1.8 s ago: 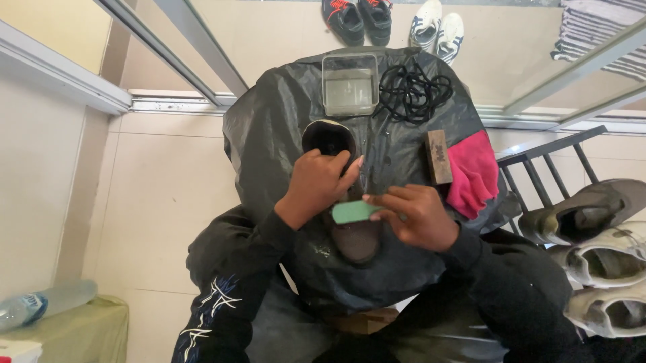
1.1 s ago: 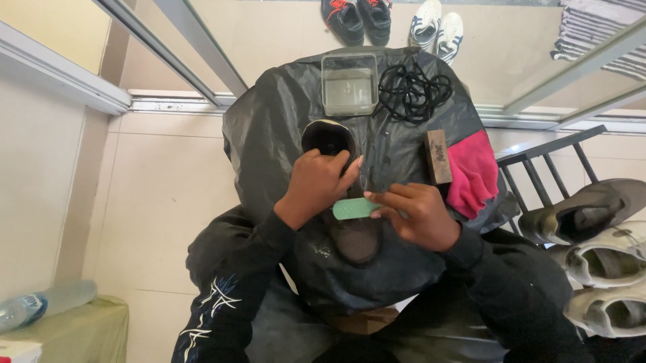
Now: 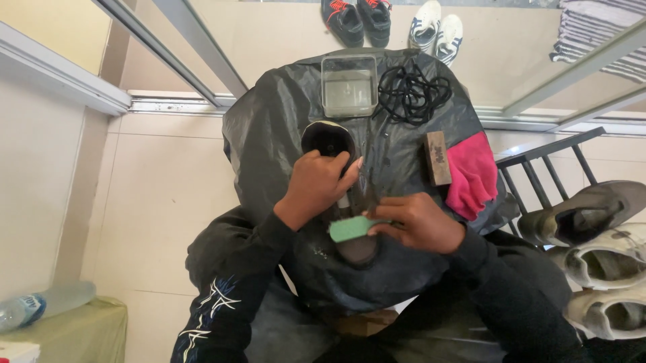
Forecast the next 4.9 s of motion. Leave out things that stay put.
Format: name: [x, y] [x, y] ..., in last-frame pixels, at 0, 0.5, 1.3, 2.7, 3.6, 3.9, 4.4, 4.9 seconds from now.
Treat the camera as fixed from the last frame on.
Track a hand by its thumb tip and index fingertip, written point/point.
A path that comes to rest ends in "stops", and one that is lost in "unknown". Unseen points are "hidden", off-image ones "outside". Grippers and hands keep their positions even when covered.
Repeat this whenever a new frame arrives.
green scrub brush: [354, 228] [355, 211] [356, 222] [357, 233] [359, 233] [359, 210] [357, 229] [359, 215]
right hand: [366, 232]/[377, 225] [370, 216]/[374, 208] [369, 223]/[380, 220] [368, 229]/[383, 226] [371, 225]/[381, 222] [370, 214]/[384, 211] [372, 225]/[379, 222] [370, 216]/[380, 212]

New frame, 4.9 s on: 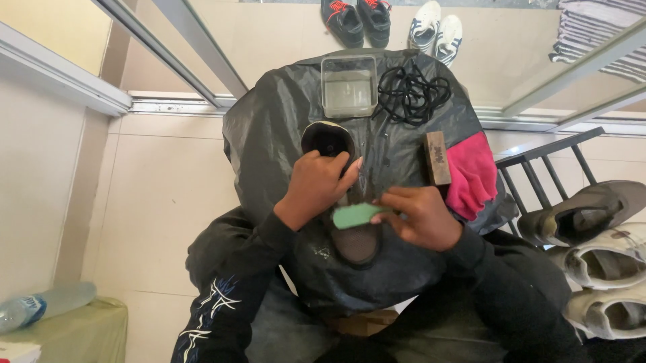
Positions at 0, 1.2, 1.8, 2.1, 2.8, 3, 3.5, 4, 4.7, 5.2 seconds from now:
green scrub brush: [358, 215] [357, 214] [358, 234] [357, 232] [357, 227] [358, 219] [357, 219] [358, 224] [358, 233] [360, 206]
left hand: [363, 165]/[345, 169] [363, 165]/[343, 172] [362, 165]/[343, 170] [362, 165]/[343, 171] [362, 164]/[349, 156] [362, 164]/[348, 157] [362, 165]/[344, 169] [362, 164]/[346, 165] [362, 163]/[344, 169] [363, 164]/[346, 163]
right hand: [370, 216]/[380, 212] [371, 215]/[380, 211] [371, 226]/[382, 221] [372, 226]/[374, 222] [371, 225]/[380, 220] [370, 219]/[381, 215] [371, 218]/[380, 214] [372, 222]/[384, 220] [372, 229]/[378, 222] [373, 207]/[381, 203]

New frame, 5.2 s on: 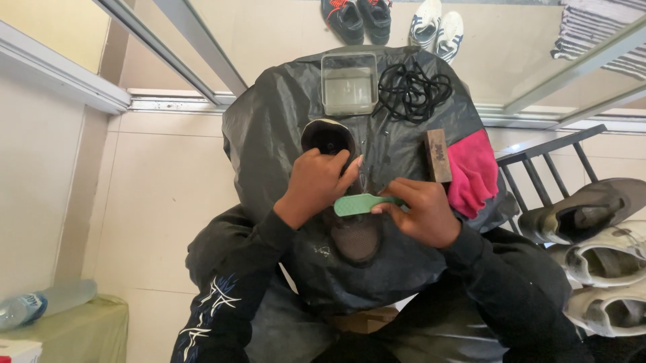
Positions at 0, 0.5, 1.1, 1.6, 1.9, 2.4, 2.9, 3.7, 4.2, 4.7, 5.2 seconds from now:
green scrub brush: [360, 205] [358, 231] [358, 229] [360, 204] [360, 204] [360, 233] [367, 196] [366, 213] [368, 187] [364, 222] [362, 197]
right hand: [373, 206]/[381, 202] [371, 225]/[374, 219] [371, 226]/[382, 220] [373, 208]/[384, 204] [374, 207]/[384, 204] [375, 228]/[376, 219] [379, 199]/[389, 195] [378, 213]/[388, 208] [380, 193]/[390, 189] [379, 218]/[386, 213] [375, 201]/[385, 196]

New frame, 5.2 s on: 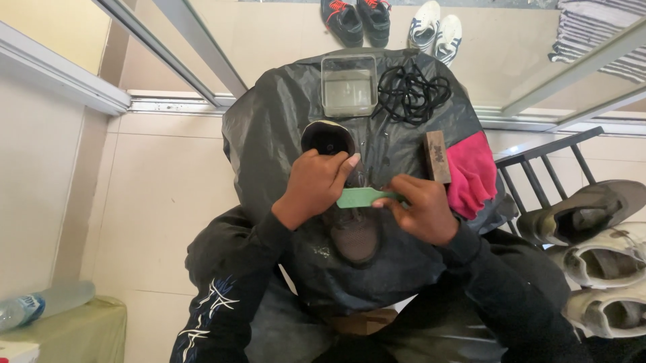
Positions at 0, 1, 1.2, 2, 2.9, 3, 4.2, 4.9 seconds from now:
left hand: [358, 160]/[347, 169] [349, 158]/[337, 179] [351, 162]/[341, 178] [352, 162]/[340, 181] [362, 172]/[355, 180] [358, 168]/[349, 178] [356, 162]/[346, 178] [355, 161]/[346, 178]
right hand: [375, 202]/[385, 197] [374, 200]/[383, 198] [376, 207]/[384, 205] [379, 207]/[398, 204] [376, 202]/[386, 201] [374, 206]/[388, 205] [382, 197]/[393, 192] [380, 201]/[389, 195]

